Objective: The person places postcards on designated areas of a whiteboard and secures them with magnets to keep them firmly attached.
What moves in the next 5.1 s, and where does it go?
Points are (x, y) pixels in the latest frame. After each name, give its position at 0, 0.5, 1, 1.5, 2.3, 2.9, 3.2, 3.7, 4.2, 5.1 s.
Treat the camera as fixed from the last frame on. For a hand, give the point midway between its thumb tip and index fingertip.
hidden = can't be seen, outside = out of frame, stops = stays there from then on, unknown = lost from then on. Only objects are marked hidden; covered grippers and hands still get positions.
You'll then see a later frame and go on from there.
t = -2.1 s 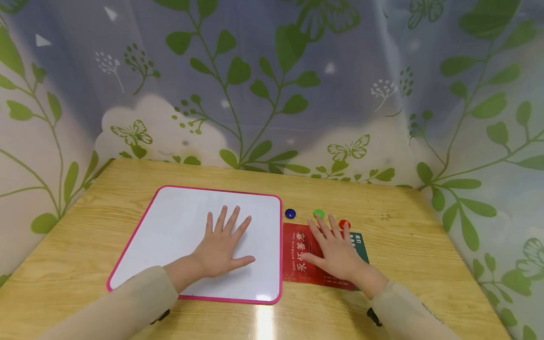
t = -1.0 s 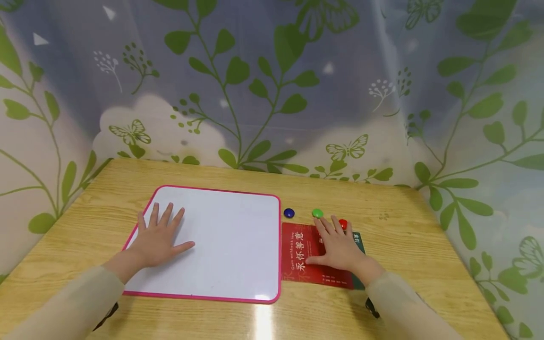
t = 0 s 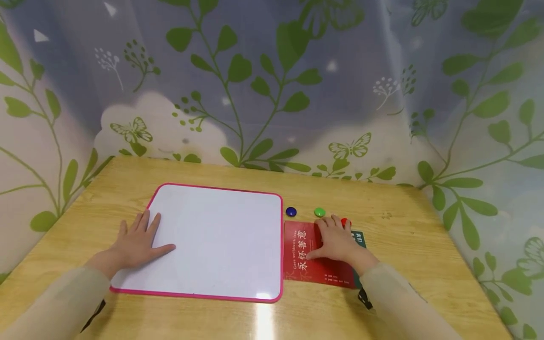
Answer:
red postcard with large calligraphy: (305, 250) (305, 249) (307, 250) (308, 247) (271, 241) (256, 239) stops
right hand: (309, 234) (311, 227) (318, 224) (320, 221) (287, 216) (273, 215) (273, 214) (285, 208) (292, 207) (296, 208)

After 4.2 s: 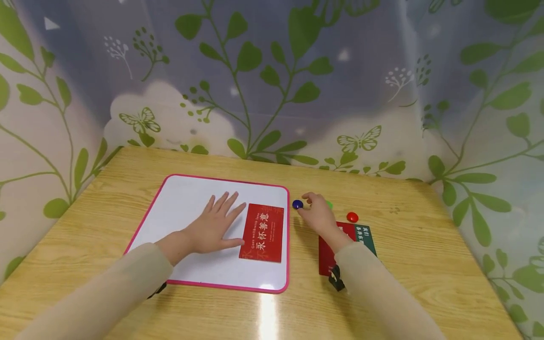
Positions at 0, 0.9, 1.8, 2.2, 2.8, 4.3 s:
blue round magnet: (298, 204) (298, 204) (298, 205) (297, 204) (297, 203) (267, 206)
right hand: (299, 201) (303, 202) (298, 203) (296, 202) (295, 201) (266, 205)

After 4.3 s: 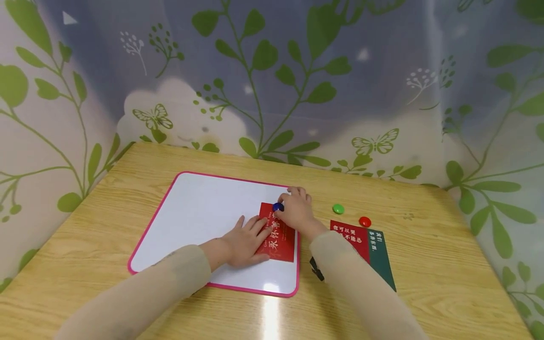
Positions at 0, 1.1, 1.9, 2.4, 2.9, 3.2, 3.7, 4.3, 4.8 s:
dark red postcard with two lines of white text: (352, 241) (352, 241) (352, 241) (352, 241) (360, 257) (357, 254) (356, 256) (354, 252) (354, 249)
right hand: (277, 206) (308, 207) (345, 233) (346, 236) (346, 235) (348, 233) (346, 235) (351, 227) (355, 225)

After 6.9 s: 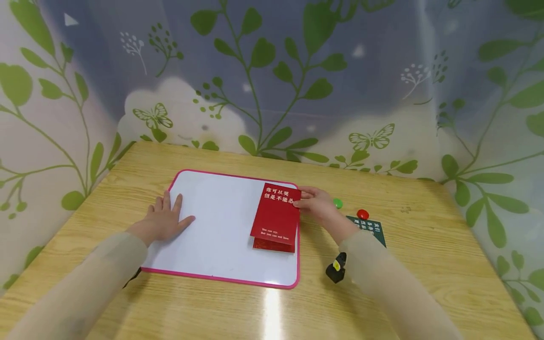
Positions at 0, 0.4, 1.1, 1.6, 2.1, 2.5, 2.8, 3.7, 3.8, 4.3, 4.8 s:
dark red postcard with two lines of white text: (276, 213) (252, 217) (237, 217) (233, 216) (233, 216) (233, 216) (233, 216) (235, 219) stops
right hand: (295, 193) (272, 194) (256, 193) (266, 190) (283, 193) (292, 192) (298, 193) (321, 193) (325, 194) (333, 199) (333, 202)

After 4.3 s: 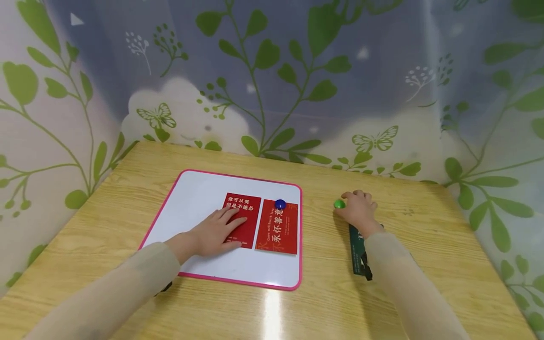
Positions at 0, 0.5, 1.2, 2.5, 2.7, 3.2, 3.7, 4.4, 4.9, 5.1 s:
green round magnet: (339, 204) (339, 204) (324, 196) (260, 191) (252, 193) (244, 196) stops
right hand: (335, 201) (335, 203) (322, 196) (260, 192) (253, 192) (245, 196) (247, 196) (301, 197) (344, 206) (356, 212)

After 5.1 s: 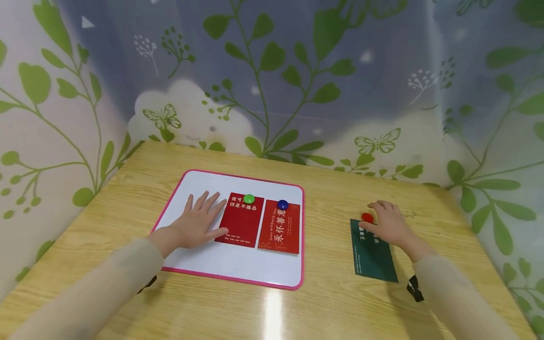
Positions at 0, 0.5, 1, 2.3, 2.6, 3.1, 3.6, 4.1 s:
dark green postcard: (373, 249) (373, 249) (376, 249) (370, 247) (367, 242) (355, 236) (337, 233) (341, 233)
left hand: (229, 214) (207, 209) (190, 206) (189, 209) unknown
right hand: (359, 213) (369, 234) (369, 235) (376, 229) (374, 224) (364, 217) (346, 213) (349, 212)

